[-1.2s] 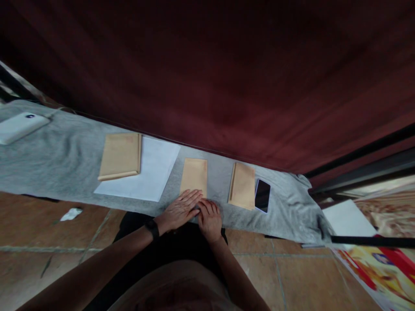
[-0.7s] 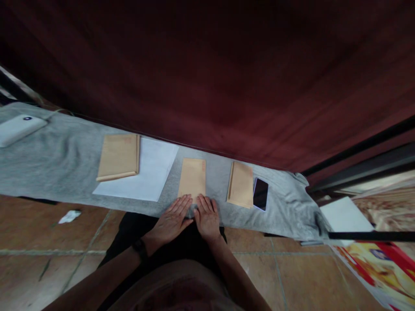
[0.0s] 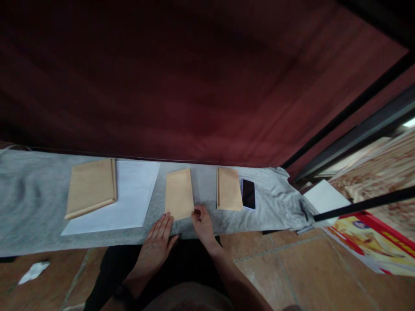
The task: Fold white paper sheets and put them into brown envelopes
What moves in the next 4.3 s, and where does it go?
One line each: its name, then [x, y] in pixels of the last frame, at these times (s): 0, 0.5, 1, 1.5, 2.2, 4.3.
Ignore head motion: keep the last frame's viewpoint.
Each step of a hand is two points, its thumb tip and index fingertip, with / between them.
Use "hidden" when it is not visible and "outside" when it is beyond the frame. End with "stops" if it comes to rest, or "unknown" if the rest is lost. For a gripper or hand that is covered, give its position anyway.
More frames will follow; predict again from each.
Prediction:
brown envelope: [180, 194] [195, 186] [229, 187] stops
left hand: [178, 237]/[174, 218] [176, 236]/[173, 217] [177, 236]/[174, 218] [175, 233]/[175, 218] [86, 208]/[75, 204] [74, 208]/[73, 209]
right hand: [192, 214]/[192, 210] [204, 201]/[206, 207] [238, 200]/[237, 206] [237, 206]/[232, 212] [201, 216]/[199, 215] [136, 203]/[135, 209]

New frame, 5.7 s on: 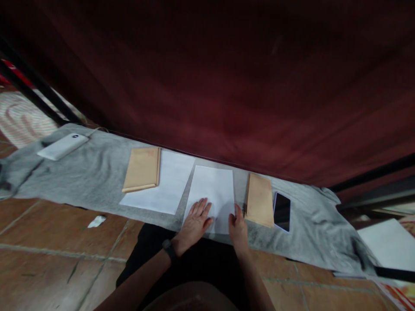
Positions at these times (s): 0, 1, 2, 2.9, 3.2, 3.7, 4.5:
left hand: [211, 219]/[212, 205] [206, 182]/[201, 172] [215, 193]/[215, 182] [207, 187]/[204, 177] [204, 187]/[200, 176] [208, 216]/[211, 202] [203, 224]/[203, 206]
right hand: [232, 216]/[234, 205] [217, 217]/[219, 203] [217, 207]/[218, 196] [221, 182]/[225, 175] [229, 183]/[234, 176] [211, 212]/[213, 200] [223, 219]/[227, 205]

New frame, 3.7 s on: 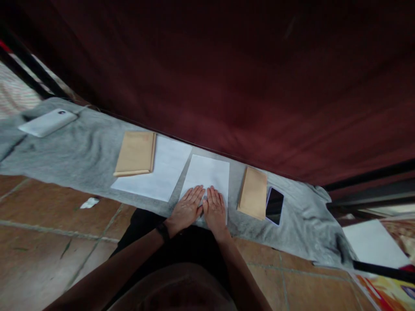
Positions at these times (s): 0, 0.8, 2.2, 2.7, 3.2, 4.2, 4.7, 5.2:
left hand: [201, 206]/[205, 192] [195, 213]/[197, 196] [192, 212]/[202, 200] [204, 206]/[204, 191] [195, 203]/[194, 188] [216, 188]/[216, 176] [212, 175]/[210, 164] [217, 172]/[217, 162]
right hand: [205, 202]/[207, 190] [215, 209]/[220, 196] [203, 205]/[206, 193] [205, 206]/[207, 193] [213, 209]/[219, 196] stops

